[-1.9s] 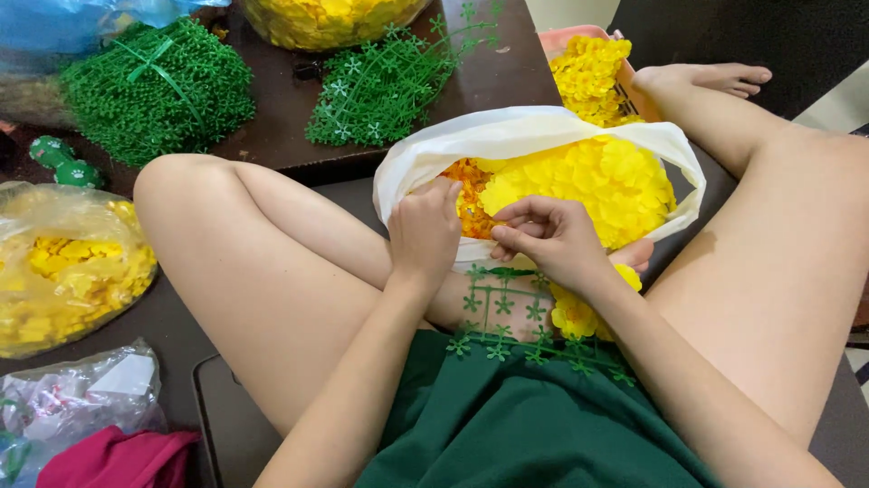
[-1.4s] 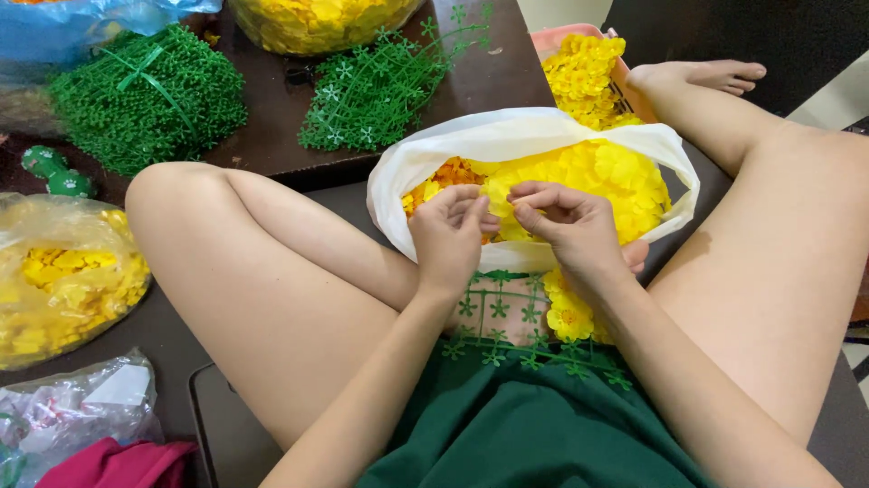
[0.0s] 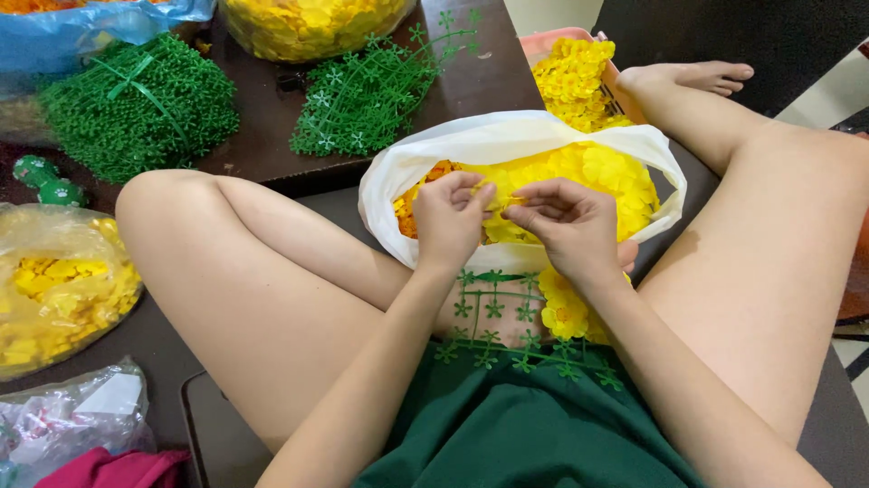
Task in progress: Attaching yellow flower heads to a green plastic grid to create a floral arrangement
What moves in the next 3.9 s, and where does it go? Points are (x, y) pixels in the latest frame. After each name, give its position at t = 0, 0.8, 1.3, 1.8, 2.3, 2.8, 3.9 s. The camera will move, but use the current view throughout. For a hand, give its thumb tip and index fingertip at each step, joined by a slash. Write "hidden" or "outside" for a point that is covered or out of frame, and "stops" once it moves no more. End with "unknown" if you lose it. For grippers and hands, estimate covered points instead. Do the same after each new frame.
yellow flower head: (497, 207) (533, 193) (615, 193) (549, 202) (543, 203) (541, 203) (530, 270)
left hand: (488, 185)/(484, 179) (522, 172)/(535, 178) (585, 163)/(572, 158) (532, 190)/(531, 178) (525, 201)/(531, 192) (527, 203)/(530, 195) (518, 259)/(520, 252)
right hand: (504, 210)/(520, 189) (532, 190)/(544, 176) (616, 192)/(639, 177) (543, 218)/(558, 198) (546, 213)/(565, 201) (543, 213)/(565, 209) (535, 283)/(545, 262)

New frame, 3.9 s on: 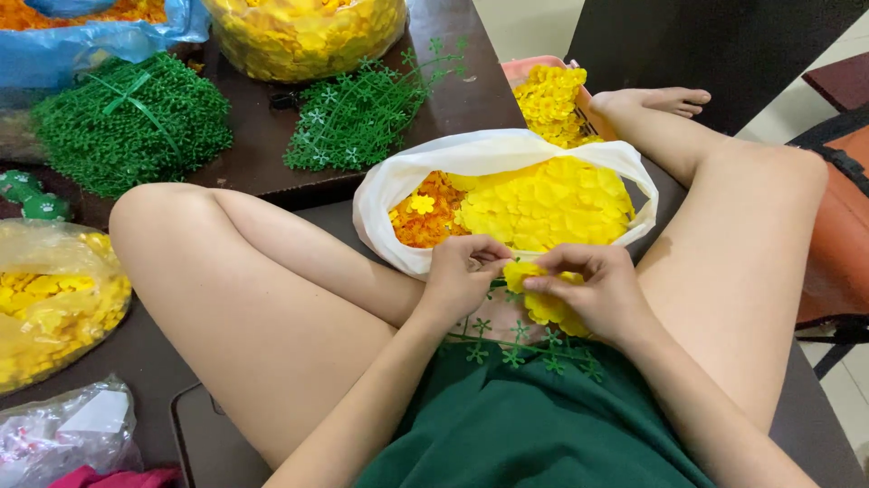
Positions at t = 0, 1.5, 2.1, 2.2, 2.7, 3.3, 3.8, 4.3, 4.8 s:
yellow flower head: hidden hidden hidden hidden (426, 214) (476, 224) (488, 222) (567, 218) (553, 222)
left hand: (510, 263)/(510, 257) (515, 270)/(521, 260) (412, 206)/(415, 198) (414, 206)/(412, 198) (424, 197)/(426, 196) (465, 213)/(463, 208) (482, 219)/(485, 216) (519, 198)/(524, 186) (516, 190)/(510, 189)
right hand: (526, 285)/(535, 265) (522, 273)/(529, 271) (451, 201)/(449, 191) (441, 188)/(442, 179) (460, 191)/(463, 187) (489, 231)/(493, 215) (489, 231)/(497, 221) (557, 222)/(571, 196) (549, 227)/(559, 207)

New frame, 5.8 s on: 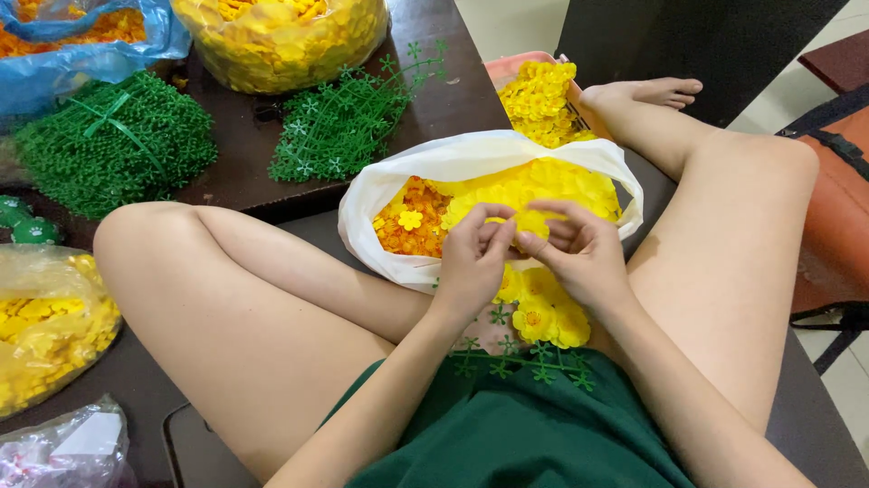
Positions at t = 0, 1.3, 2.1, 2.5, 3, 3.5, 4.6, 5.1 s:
green plastic grid with yellow flowers: (506, 325) (506, 325) (506, 325) (520, 321) (521, 319) (517, 311) (512, 308) (507, 312)
yellow flower head: (506, 283) (506, 283) (506, 283) (511, 279) (514, 277) (515, 255) hidden hidden
yellow flower head: (530, 224) (505, 228) (541, 229) (533, 250) (529, 265) (507, 293) stops
left hand: (513, 222)/(518, 216) (495, 225)/(490, 218) (501, 261)/(495, 261) (500, 324)/(492, 307) (512, 314)/(504, 295) (500, 277)/(495, 269) (501, 277)/(497, 268) (496, 288)/(497, 284)
right hand: (526, 238)/(537, 209) (508, 239)/(517, 224) (534, 238)/(555, 210) (522, 266)/(532, 239) (529, 278)/(534, 256) (508, 298)/(513, 287) (501, 287)/(506, 289) (502, 297)/(508, 293)

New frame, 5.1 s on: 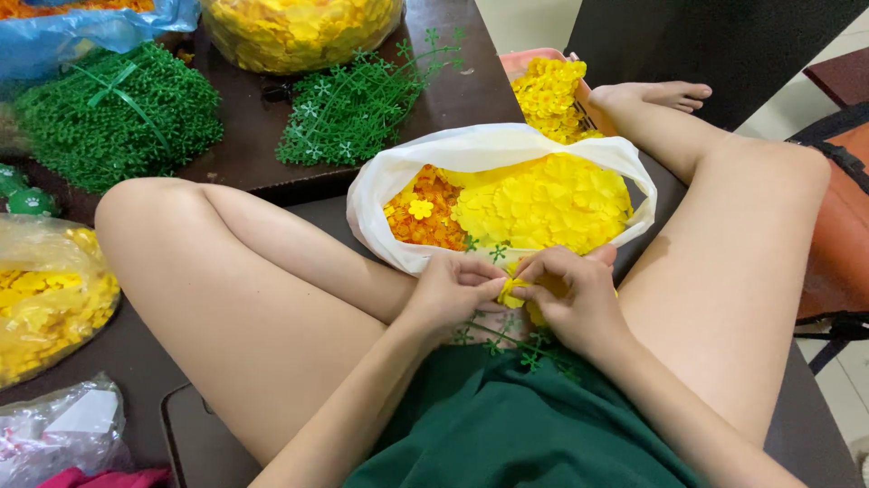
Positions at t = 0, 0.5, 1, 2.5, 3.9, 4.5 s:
yellow flower head: (512, 287) (500, 301) stops
yellow flower head: hidden hidden hidden hidden (507, 220) (612, 209)
left hand: (509, 281)/(509, 277) (425, 216)/(415, 205) (417, 201)/(418, 197) (436, 186)/(441, 187) (491, 222)/(493, 218) (602, 197)/(594, 169)
right hand: (516, 290)/(523, 286) (465, 242)/(466, 229) (442, 210)/(441, 200) (495, 224)/(497, 212) (517, 209)/(523, 212) (631, 201)/(636, 195)

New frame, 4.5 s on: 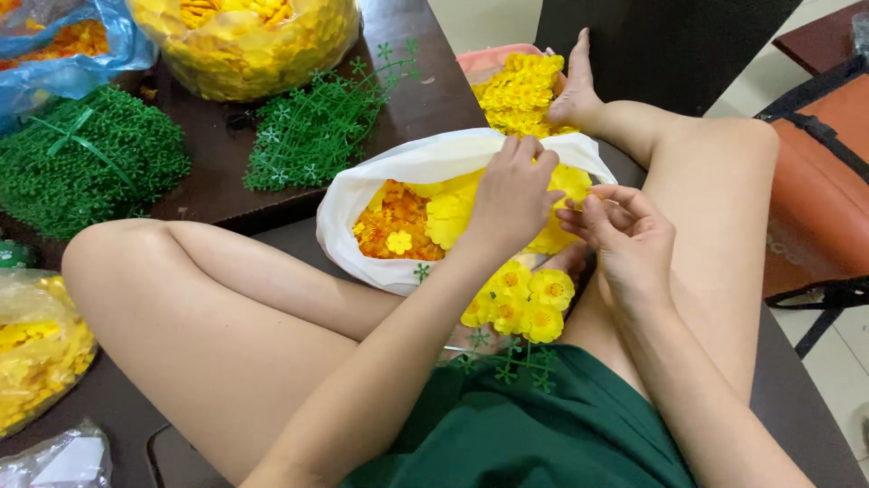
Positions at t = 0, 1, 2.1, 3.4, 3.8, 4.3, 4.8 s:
yellow flower head: (569, 206) (549, 201) (555, 209) (494, 234) (500, 231) (508, 225) (457, 275)
left hand: (560, 194)/(549, 168) (537, 190)/(535, 191) (495, 198)/(489, 198) (485, 211)/(475, 202) (488, 220)/(488, 213) (443, 253)/(447, 250) (445, 266)/(442, 259)
right hand: (586, 197)/(591, 190) (557, 203)/(568, 194) (542, 207)/(549, 187) (499, 242)/(508, 221) (501, 239)/(514, 223) (504, 234)/(512, 203) (463, 284)/(458, 262)

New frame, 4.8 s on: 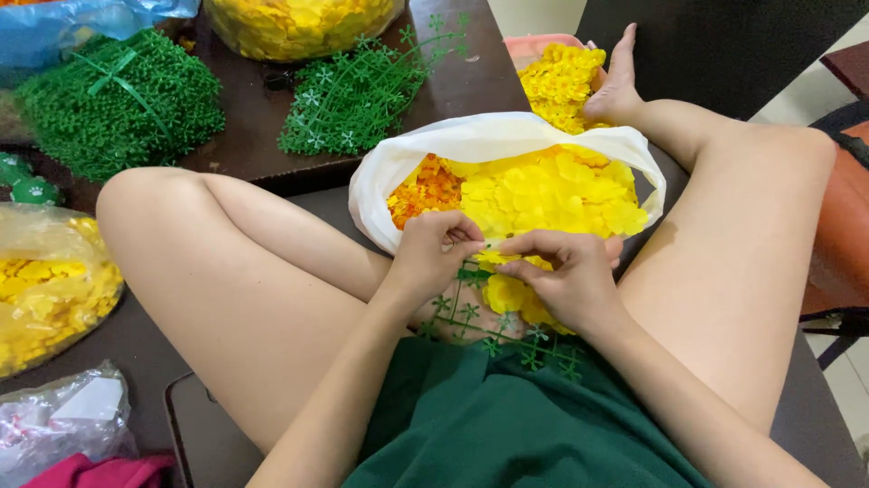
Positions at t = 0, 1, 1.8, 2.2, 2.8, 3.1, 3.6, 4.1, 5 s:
yellow flower head: hidden hidden hidden hidden hidden hidden hidden (498, 221) (689, 190)
left hand: (482, 247)/(480, 240) (473, 249)/(476, 242) (447, 219)/(452, 227) (429, 215)/(415, 209) (416, 191)/(410, 200) (433, 219)/(426, 206) (426, 182)/(435, 180) (492, 208)/(492, 207) (648, 255)/(620, 217)
right hand: (502, 266)/(500, 243) (478, 259)/(477, 261) (468, 259)/(479, 248) (451, 204)/(450, 198) (453, 182)/(461, 180) (455, 176)/(449, 176) (474, 205)/(474, 185) (509, 217)/(514, 211) (681, 196)/(710, 179)

